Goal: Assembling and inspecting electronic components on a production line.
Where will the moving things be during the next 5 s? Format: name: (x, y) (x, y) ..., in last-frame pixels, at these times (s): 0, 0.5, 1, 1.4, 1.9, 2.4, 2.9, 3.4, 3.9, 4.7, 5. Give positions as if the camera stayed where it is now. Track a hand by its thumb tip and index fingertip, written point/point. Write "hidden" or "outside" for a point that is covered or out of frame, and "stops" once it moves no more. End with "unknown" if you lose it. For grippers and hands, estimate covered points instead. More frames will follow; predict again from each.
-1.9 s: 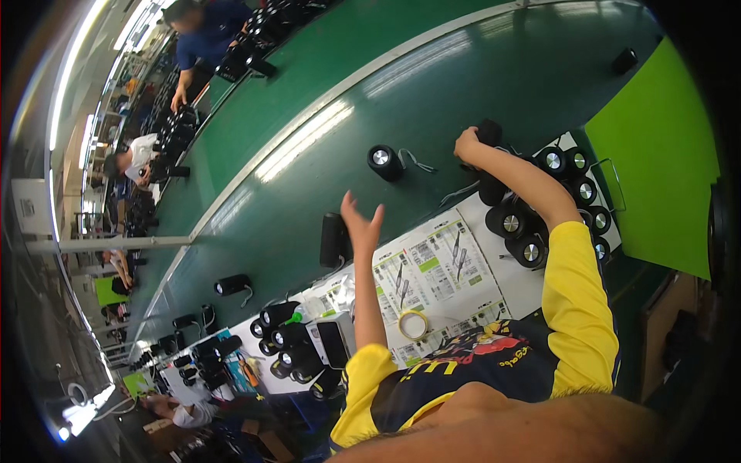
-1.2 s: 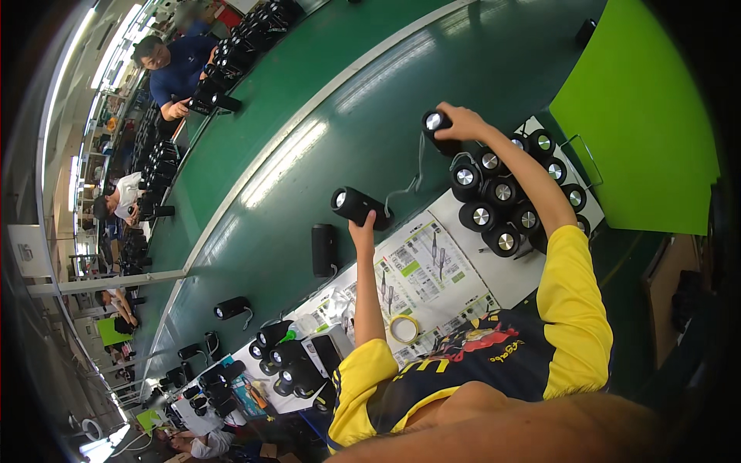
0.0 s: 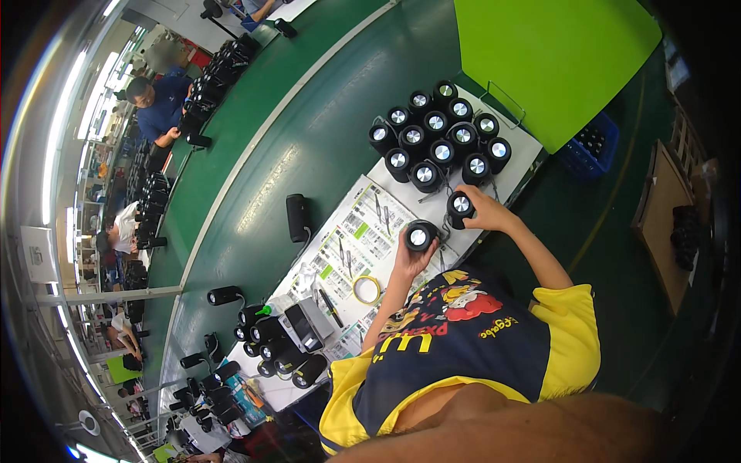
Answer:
black cylindrical speaker with strap: (461, 208) (454, 196) (451, 183) stops
black cylindrical speaker with strap: (419, 237) (419, 243) (421, 241) (444, 239) (526, 179) (516, 176) stops
black cylindrical speaker with strap: (298, 218) (298, 218) (298, 218) (298, 218) (298, 218) (298, 218) (298, 218) (298, 218) (298, 218) (336, 159) (344, 184)
left hand: (403, 227)/(429, 228) (401, 235)/(429, 233) (403, 234)/(430, 233) (430, 230)/(454, 235) (415, 239)/(431, 239) (379, 248)/(392, 244) (371, 149)/(371, 143) (379, 150)/(392, 146) (382, 149)/(397, 147) (357, 172)/(332, 167) (342, 195)/(341, 194)
right hand: (467, 224)/(456, 192) (461, 211)/(449, 178) (460, 194)/(441, 173) (449, 265)/(441, 228) (517, 182)/(538, 166) (510, 178)/(528, 160) (509, 159)/(523, 142) (468, 131)/(468, 111) (457, 144)/(454, 125) (438, 158)/(433, 141) (400, 216)/(387, 202)

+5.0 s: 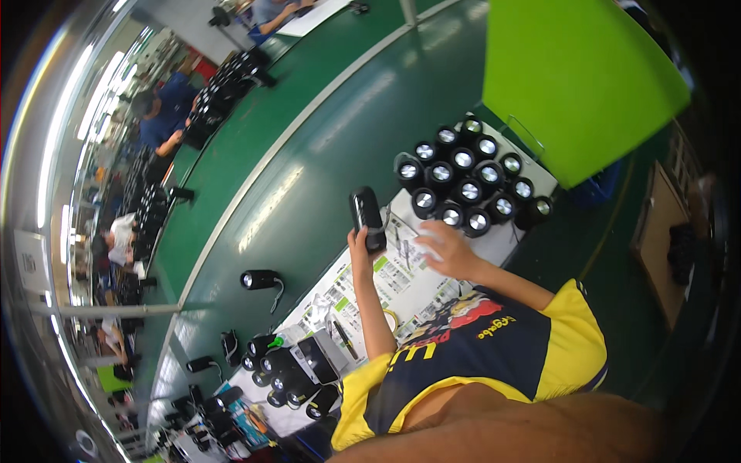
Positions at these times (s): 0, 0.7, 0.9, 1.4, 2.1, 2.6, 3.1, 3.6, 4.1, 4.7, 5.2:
black cylindrical speaker with strap: (368, 219) (508, 252) (514, 238) stops
black cylindrical speaker with strap: (259, 279) (259, 279) (259, 279) (259, 279) (259, 279) (270, 253) (368, 283) (409, 299) (458, 414) (390, 374) (366, 376)
left hand: (362, 228)/(358, 226) (446, 290)/(448, 280) (438, 290)/(439, 280) (433, 295)/(433, 285) (371, 269)/(371, 262) (288, 247)/(265, 245) (366, 295)/(347, 280) (398, 332)/(378, 321) (397, 325)/(386, 316) (377, 339)/(362, 311) (344, 337)/(319, 318)
right hand: (427, 255)/(417, 241) (489, 252)/(508, 232) (494, 238)/(515, 221) (496, 237)/(518, 218) (507, 233)/(528, 215) (506, 260)/(507, 261) (407, 287)/(414, 239) (415, 300)/(404, 278) (504, 393)/(483, 326) (405, 336)/(422, 316) (438, 382)/(433, 365)

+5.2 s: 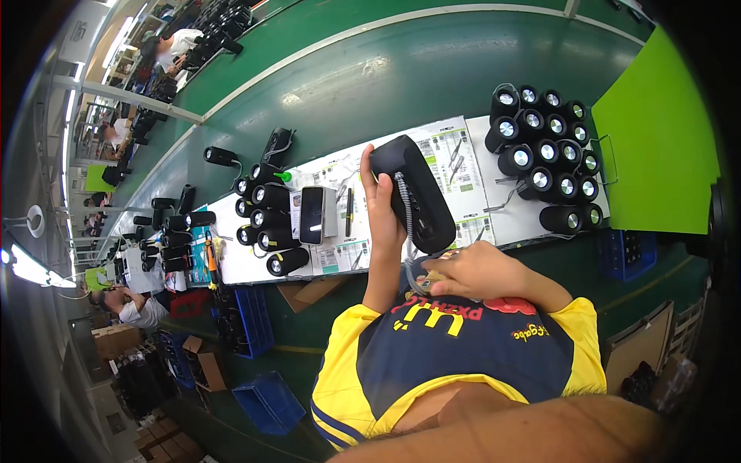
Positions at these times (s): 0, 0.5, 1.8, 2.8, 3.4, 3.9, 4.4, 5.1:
black cylindrical speaker with strap: (413, 194) (419, 196) (423, 175) (435, 78) (515, 62) stops
black cylindrical speaker with strap: (277, 147) (277, 147) (277, 147) (312, 135) (384, 128) (463, 135) (498, 195) (377, 197)
left hand: (385, 172)/(368, 145) (382, 178)/(384, 158) (377, 168)/(422, 157) (317, 159)/(296, 154) (385, 161)/(378, 121) (374, 200)/(370, 185) (410, 245)/(379, 169) (360, 191)/(334, 163)
right hand: (436, 288)/(438, 270) (455, 219)/(439, 203) (443, 241)/(436, 189) (433, 86)/(451, 64) (396, 160)/(402, 121) (496, 203)/(520, 113) (501, 222)/(502, 161) (437, 226)/(432, 229)

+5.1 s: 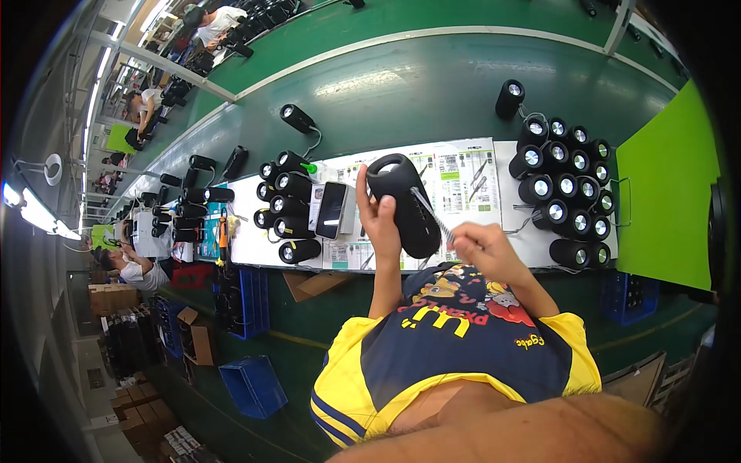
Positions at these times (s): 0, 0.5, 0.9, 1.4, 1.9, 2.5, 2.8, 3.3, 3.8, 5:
black cylindrical speaker with strap: (404, 206) (402, 217) (413, 208) (419, 219) (445, 207) (429, 196) (434, 161) (443, 96) (520, 95) (520, 95)
black cylindrical speaker with strap: (298, 119) (298, 119) (298, 119) (298, 119) (298, 119) (298, 119) (298, 119) (331, 103) (414, 126) (587, 333)
left hand: (386, 197)/(364, 165) (361, 199)/(375, 176) (365, 199)/(399, 172) (365, 211)/(401, 180) (410, 191)/(442, 183) (433, 234)/(417, 175) (412, 161)/(406, 148) (349, 106)/(323, 99) (397, 157)/(378, 125) (424, 237)/(420, 191)
right hand: (454, 243)/(449, 245) (466, 222)/(458, 220) (457, 233)/(434, 214) (451, 256)/(453, 209) (450, 242)/(448, 191) (431, 241)/(433, 173) (432, 183)/(442, 146) (440, 110)/(456, 86) (432, 152)/(457, 117) (564, 374)/(651, 258)

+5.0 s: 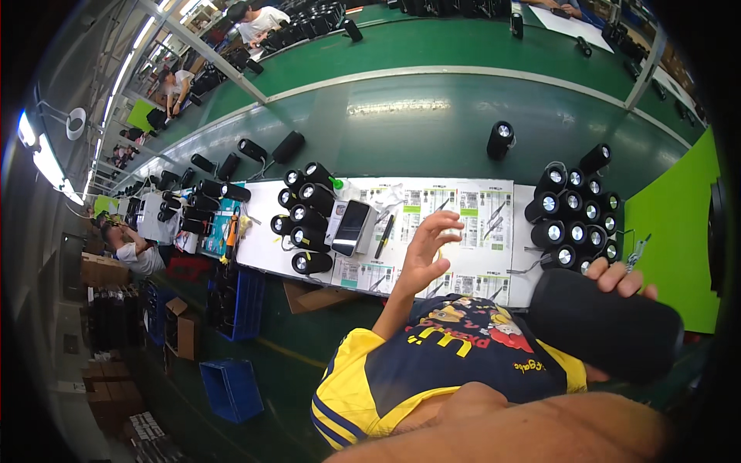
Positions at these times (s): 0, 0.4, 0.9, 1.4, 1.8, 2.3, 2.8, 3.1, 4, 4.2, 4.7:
black cylindrical speaker with strap: (604, 325) (478, 251) (451, 234) (463, 226) (460, 223) (469, 222) (477, 233) (456, 208) (471, 107) (490, 115) (534, 140)
left hand: (450, 263)/(451, 220) (431, 226)/(423, 189) (401, 210)/(402, 195) (404, 210)/(409, 194) (393, 219)/(421, 197) (411, 229)/(433, 204) (416, 221)/(457, 218) (442, 272)/(436, 217) (426, 216)/(421, 202) (426, 201)/(426, 190) (470, 277)/(477, 267)
right hand: (572, 384)/(647, 284) (460, 281)/(477, 224) (455, 349)/(445, 317) (480, 256)/(461, 241) (454, 281)/(473, 237) (474, 272)/(481, 227) (451, 290)/(466, 247) (449, 290)/(465, 222) (467, 143)/(485, 124) (471, 155)/(498, 136) (566, 284)/(590, 284)

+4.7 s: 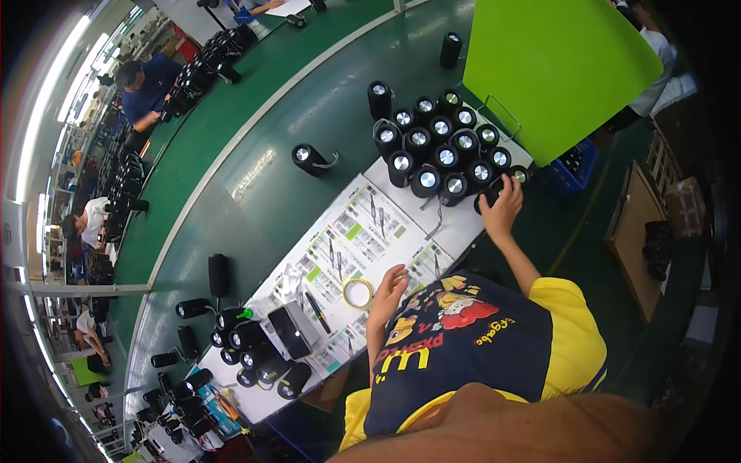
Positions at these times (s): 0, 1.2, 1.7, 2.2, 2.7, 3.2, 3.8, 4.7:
black cylindrical speaker with strap: (491, 196) (403, 239) (464, 302) (354, 305) (326, 314) (334, 302) (356, 313) (350, 300)
left hand: (405, 282)/(402, 267) (391, 289)/(380, 276) (381, 291)/(372, 272) (393, 312)/(339, 283) (312, 330)/(294, 296) (311, 323)/(321, 277) (337, 353)/(310, 287) (372, 311)/(327, 277)
right hand: (483, 199)/(502, 179) (401, 256)/(394, 217) (498, 330)/(479, 199) (383, 303)/(361, 262) (403, 346)/(388, 342) (382, 306)/(358, 282) (414, 316)/(378, 271) (405, 307)/(362, 259)

